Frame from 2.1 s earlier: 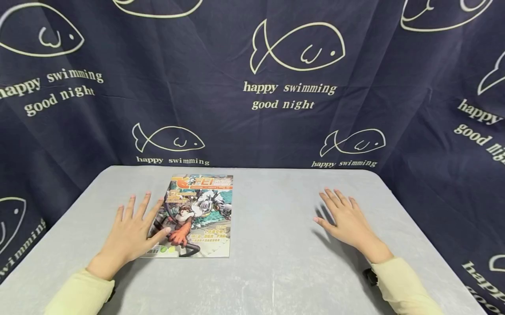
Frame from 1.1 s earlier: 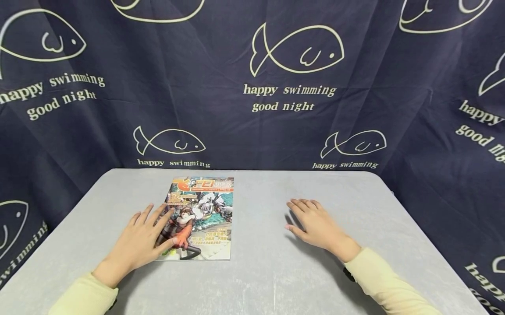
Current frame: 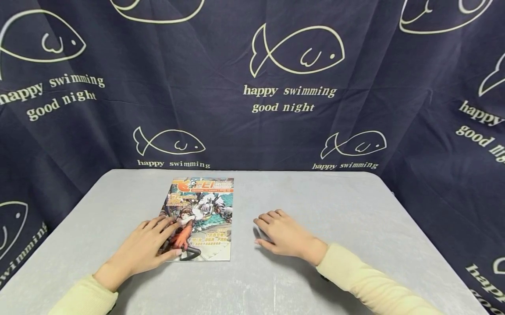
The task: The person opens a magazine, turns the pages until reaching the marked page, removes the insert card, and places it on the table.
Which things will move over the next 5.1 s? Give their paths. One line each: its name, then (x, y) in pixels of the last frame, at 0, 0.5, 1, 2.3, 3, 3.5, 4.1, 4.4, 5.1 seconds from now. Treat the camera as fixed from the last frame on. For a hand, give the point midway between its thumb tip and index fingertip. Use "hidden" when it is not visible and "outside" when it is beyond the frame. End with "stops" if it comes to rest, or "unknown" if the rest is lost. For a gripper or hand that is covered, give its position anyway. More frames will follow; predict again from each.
left hand: (184, 237) (185, 242) (184, 245) stops
right hand: (259, 232) (246, 240) (238, 247) (232, 255) (232, 254) (233, 252) (233, 247) (232, 245) (230, 235)

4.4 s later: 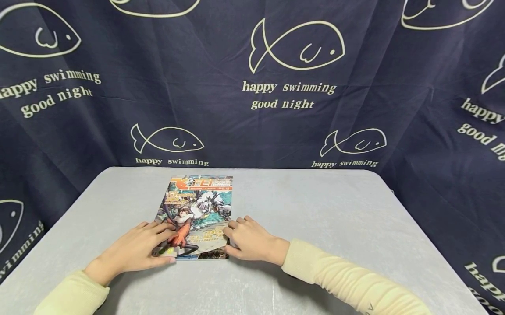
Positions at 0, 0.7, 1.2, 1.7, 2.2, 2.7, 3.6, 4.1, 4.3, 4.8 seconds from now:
illustrated magazine: (193, 214) (193, 215) (193, 215) (193, 215) (192, 215) (190, 215) (185, 214) (182, 213) stops
left hand: (180, 247) (179, 244) (175, 239) (170, 233) (165, 227) (157, 218) (149, 215) (148, 219) (149, 219) (150, 223)
right hand: (231, 244) (228, 234) (229, 224) (227, 229) (225, 240) (224, 246) (225, 247) stops

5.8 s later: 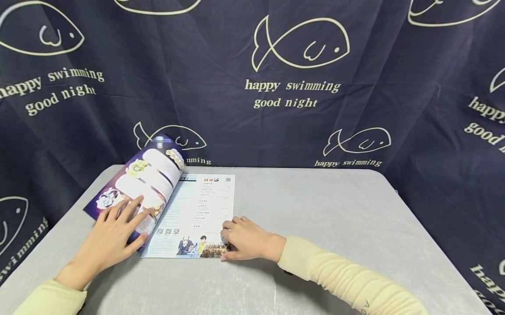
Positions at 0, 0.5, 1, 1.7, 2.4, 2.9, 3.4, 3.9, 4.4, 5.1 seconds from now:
left hand: (152, 223) (154, 233) (161, 239) (165, 246) (164, 246) (165, 246) (168, 246) (170, 244) (168, 241) (163, 234)
right hand: (228, 252) (228, 251) (228, 251) (228, 251) (227, 252) (229, 243) (226, 236) (225, 230) (226, 223) (229, 218)

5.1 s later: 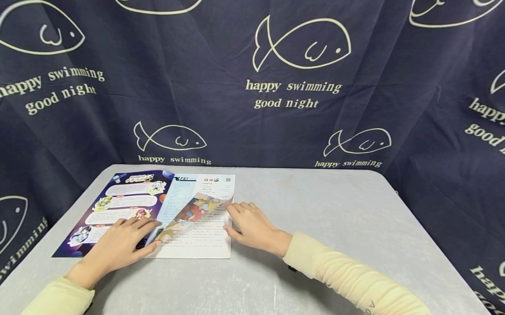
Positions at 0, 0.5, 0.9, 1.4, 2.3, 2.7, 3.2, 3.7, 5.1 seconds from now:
left hand: (163, 235) (160, 229) (156, 223) (157, 224) (160, 227) stops
right hand: (229, 219) (227, 228) (226, 234) (226, 241) (227, 247) (229, 253) stops

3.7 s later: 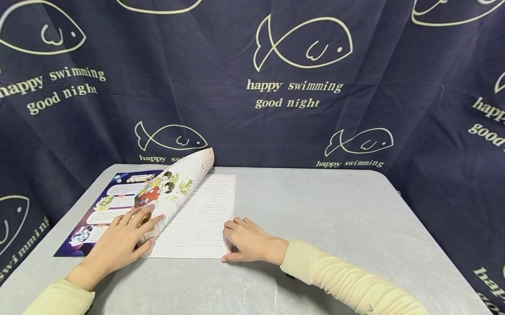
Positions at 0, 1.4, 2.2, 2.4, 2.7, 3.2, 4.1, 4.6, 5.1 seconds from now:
left hand: (161, 230) (160, 229) (157, 235) (160, 237) (166, 242) (168, 246) (165, 244) (164, 239) (163, 234)
right hand: (230, 253) (230, 253) (231, 251) (232, 250) (233, 248) (231, 239) (229, 230) (228, 221) (229, 218)

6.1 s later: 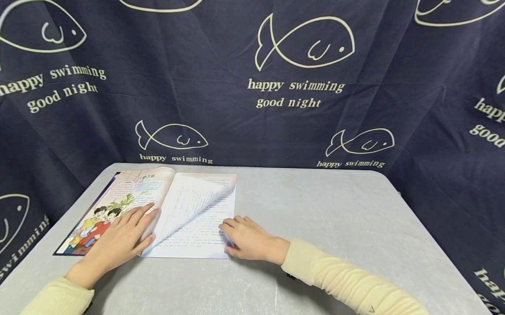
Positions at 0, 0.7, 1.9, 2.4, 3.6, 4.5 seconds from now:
left hand: (160, 224) (164, 229) (164, 228) (163, 229) (162, 230) (157, 235)
right hand: (226, 239) (226, 245) (226, 249) (226, 249) (227, 248) (230, 246)

